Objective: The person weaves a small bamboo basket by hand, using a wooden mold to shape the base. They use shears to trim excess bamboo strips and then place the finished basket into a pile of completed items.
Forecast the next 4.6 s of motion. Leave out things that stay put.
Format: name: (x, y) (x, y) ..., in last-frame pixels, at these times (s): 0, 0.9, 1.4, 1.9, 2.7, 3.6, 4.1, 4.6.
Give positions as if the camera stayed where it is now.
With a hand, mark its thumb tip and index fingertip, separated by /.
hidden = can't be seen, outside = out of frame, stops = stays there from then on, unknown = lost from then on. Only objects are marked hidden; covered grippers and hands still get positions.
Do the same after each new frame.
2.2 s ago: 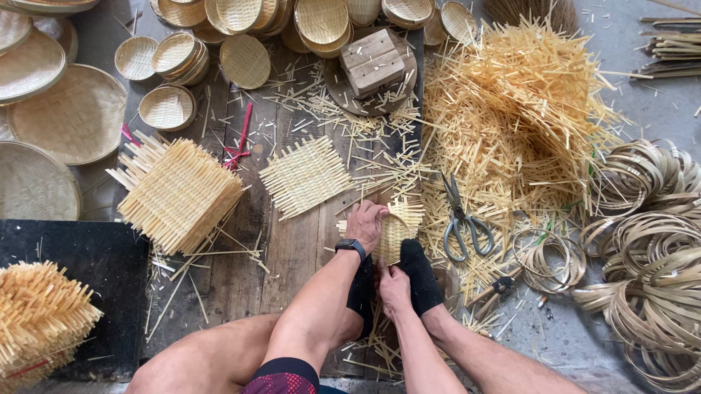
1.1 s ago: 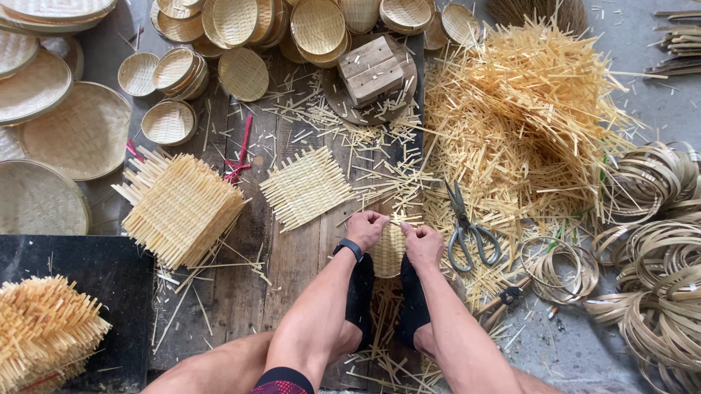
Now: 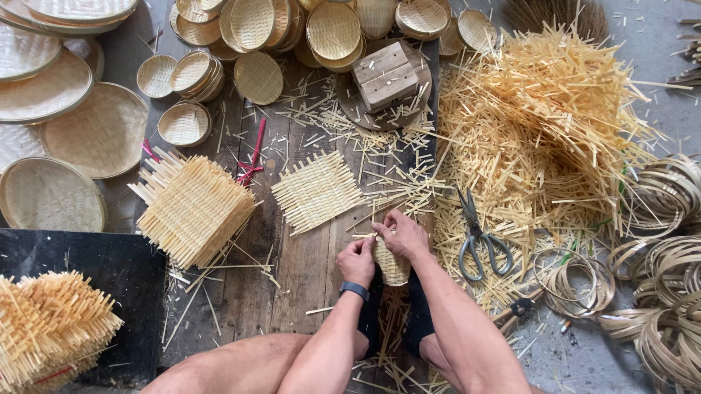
small round woven bamboo basket: (390, 258) (410, 234) (381, 259) (385, 240) (389, 240) (389, 251) stops
round wooden mold: hidden hidden (383, 258) (387, 238) (391, 240) (391, 252) stops
large metal shears: (476, 235) (476, 235) (454, 235) (457, 254) (430, 253) (429, 257) (433, 259) (438, 261)
left hand: (370, 238)/(367, 241) (417, 243)/(410, 227) (389, 270)/(374, 244) (393, 254)/(396, 229) (394, 250)/(393, 233) (395, 258)/(400, 245) (390, 262)/(390, 235) (386, 262)/(388, 231)
right hand: (373, 227)/(389, 229) (547, 258)/(558, 256) (455, 273)/(478, 254) (458, 281)/(459, 266) (445, 268)/(458, 260) (443, 269)/(455, 262) (451, 268)/(457, 265) (445, 271)/(456, 266)

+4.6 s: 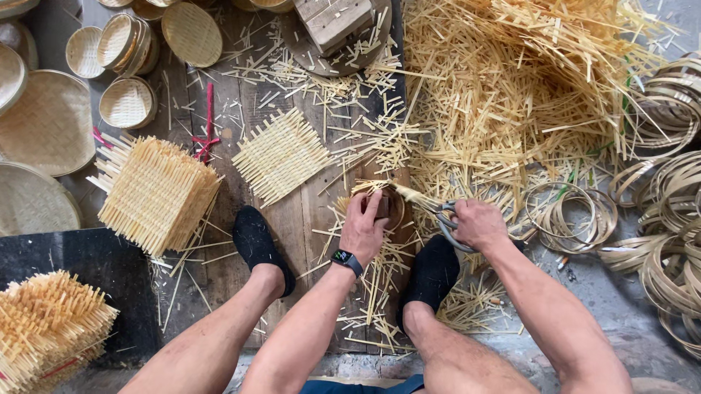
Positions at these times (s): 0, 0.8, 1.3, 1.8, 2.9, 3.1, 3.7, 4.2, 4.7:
small round woven bamboo basket: (378, 205) (382, 209) (381, 211) (375, 211) (377, 209) (377, 206) (385, 208) (392, 224) (384, 225)
round wooden mold: (380, 205) (383, 210) (383, 213) (377, 212) (378, 211) (378, 209) (384, 211) (390, 229) (383, 224)
large metal shears: (440, 210) (440, 211) (439, 207) (431, 209) (426, 201) (445, 199) (466, 187) (458, 196) (458, 196)
left hand: (380, 221)/(377, 189) (393, 221)/(375, 197) (388, 226)/(381, 196) (383, 228)/(382, 199) (383, 226)/(384, 201) (374, 227)/(383, 200) (370, 195)/(361, 187) (381, 203)/(379, 196) (368, 229)/(372, 230)
right hand: (449, 219)/(461, 212) (453, 217)/(468, 212) (445, 215)/(465, 210) (442, 226)/(458, 209) (449, 217)/(456, 200) (460, 215)/(472, 205) (471, 214)/(494, 195) (408, 212)/(411, 208) (404, 225)/(408, 229)

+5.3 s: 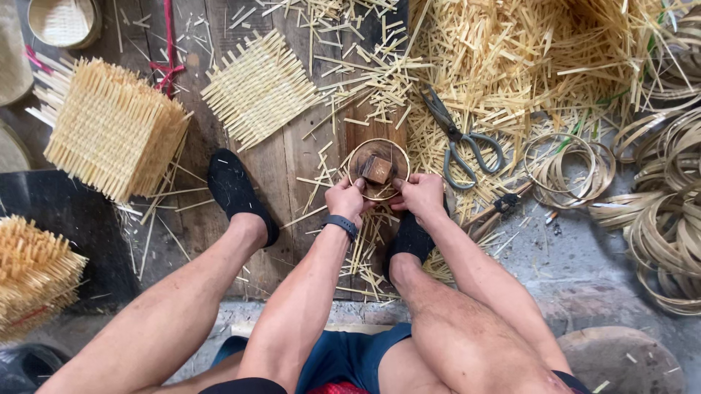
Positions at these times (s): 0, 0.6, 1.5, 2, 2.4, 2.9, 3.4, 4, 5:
small round woven bamboo basket: (379, 170) (380, 169) outside hidden hidden hidden hidden hidden hidden
square woven bamboo mat: (261, 89) (261, 89) (261, 89) (261, 89) (259, 99) (360, 159) (358, 167) (375, 174) (375, 174)
round wooden mold: (378, 170) (388, 176) (398, 186) (373, 176) (366, 174) hidden hidden hidden hidden
thin bamboo ring: hidden hidden hidden hidden hidden hidden hidden (611, 187) (428, 270)
left hand: (361, 181)/(364, 174) (379, 166)/(377, 154) (225, 50)/(254, 42) (352, 162)/(353, 157) (287, 138)/(261, 106) (350, 193)/(361, 178) (330, 171)/(323, 160) (311, 148)/(283, 130) (354, 148)/(382, 209)
right hand: (394, 180)/(394, 186) (374, 184)/(387, 177) (403, 195)/(409, 211) (387, 201)/(380, 175) (384, 181)/(379, 186) (411, 162)/(401, 159) (388, 174)/(394, 165) (559, 200)/(566, 197) (387, 217)/(385, 212)

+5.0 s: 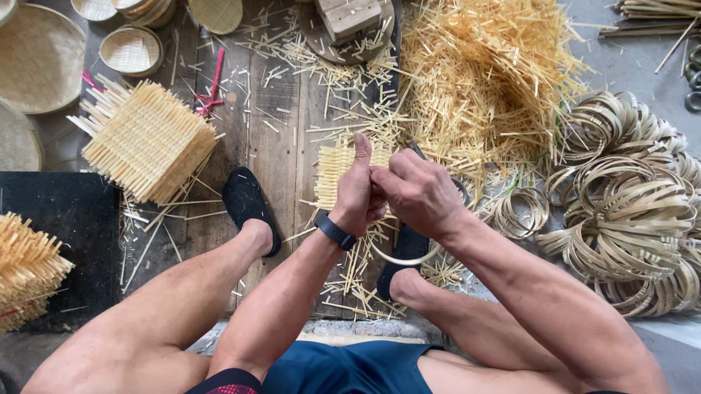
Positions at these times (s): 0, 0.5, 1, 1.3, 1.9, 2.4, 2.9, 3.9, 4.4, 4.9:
square woven bamboo mat: (348, 177) (348, 177) (348, 177) (348, 177) (351, 175) (351, 175) (348, 171) (360, 172) stops
thin bamboo ring: (407, 222) (369, 179) (360, 174) (355, 171) (350, 183) (352, 182) (351, 180) (359, 184) stops
left hand: (356, 135)/(372, 184) (346, 136)/(349, 149) (333, 133)/(335, 150) (328, 164)/(325, 160) (324, 181)/(321, 177) (327, 181)/(321, 176) (326, 180)/(321, 177) (360, 158)/(360, 156) (361, 155)/(360, 154) (357, 151)/(357, 155)
right hand: (380, 180)/(378, 176) (401, 136)/(390, 158) (391, 144)/(385, 162) (380, 169)/(383, 168) (375, 179)/(377, 175) (376, 176)/(379, 173) (374, 175)/(377, 173) (351, 205)/(347, 217) stops

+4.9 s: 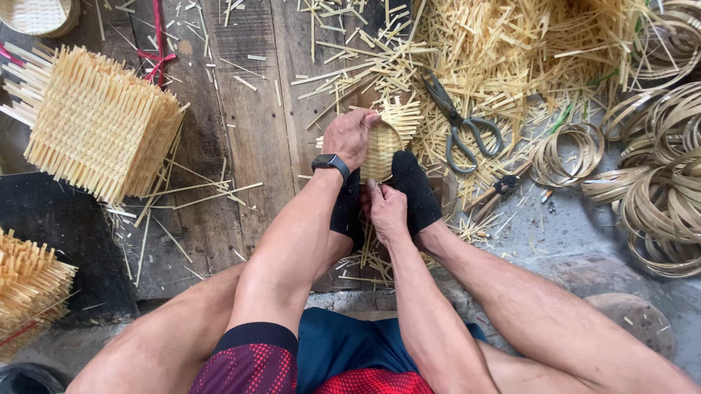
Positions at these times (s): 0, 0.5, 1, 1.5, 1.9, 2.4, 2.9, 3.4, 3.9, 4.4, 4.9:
square woven bamboo mat: (379, 144) (382, 158) (386, 170) (393, 175) (384, 175) (397, 191) (364, 135) (356, 130) (354, 138) stops
round wooden mold: hidden hidden hidden hidden hidden hidden (346, 126) (350, 132) (354, 142) stops
large metal shears: (459, 123) (459, 123) (459, 123) (459, 123) (459, 123) (459, 123) (446, 138) (461, 169) (447, 147) (422, 171) (432, 171)
thin bamboo ring: (377, 150) (379, 159) (378, 165) (383, 167) (375, 166) (385, 172) (352, 129) (350, 133) (353, 142) stops
left hand: (375, 114)/(375, 117) (376, 118)/(370, 122) (379, 128)/(362, 119) (358, 144)/(353, 144) (351, 149)/(350, 146) (383, 138)/(379, 123) (357, 165)/(360, 156) (356, 157)/(339, 125) (357, 157)/(361, 135) (362, 158)/(348, 132) (362, 158)/(348, 132)
right hand: (368, 180)/(363, 193) (395, 142)/(399, 150) (391, 131)/(396, 128) (373, 129)/(387, 130) (374, 128)/(385, 132) (623, 114)/(632, 118) (455, 172)/(471, 147) (467, 181)/(474, 177) (436, 168)/(441, 169) (404, 190)/(408, 200) (414, 186)/(430, 193)

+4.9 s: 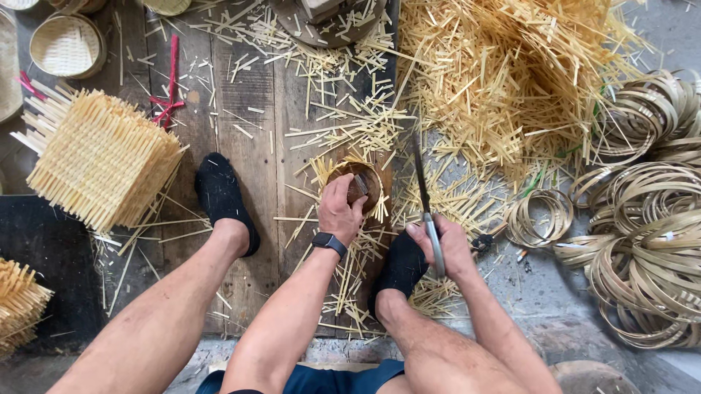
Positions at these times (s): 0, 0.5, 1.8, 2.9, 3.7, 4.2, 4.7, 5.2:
square woven bamboo mat: (354, 188) (358, 193) (355, 192) (357, 189) (358, 191) (361, 190) (361, 191) (374, 208)
round wooden mold: (355, 188) (361, 193) (359, 194) (359, 191) (359, 193) (361, 192) (363, 192) (373, 216)
large metal shears: (427, 216) (414, 197) (406, 193) (414, 191) (410, 189) (412, 186) (419, 179) (453, 185)
thin bamboo ring: (354, 188) (358, 193) (355, 192) (357, 189) (358, 191) (361, 190) (361, 191) (374, 208)
left hand: (362, 199)/(350, 175) (365, 203)/(358, 178) (361, 207)/(364, 178) (359, 209)/(363, 182) (359, 208)/(360, 181) (360, 209)/(369, 184) (363, 204)/(370, 181) (362, 191)/(362, 187)
right hand: (410, 228)/(425, 235) (425, 206)/(441, 201) (421, 200)/(435, 193) (430, 198)/(440, 192) (424, 200)/(437, 190) (426, 200)/(440, 195) (428, 196)/(448, 192) (397, 209)/(399, 193)

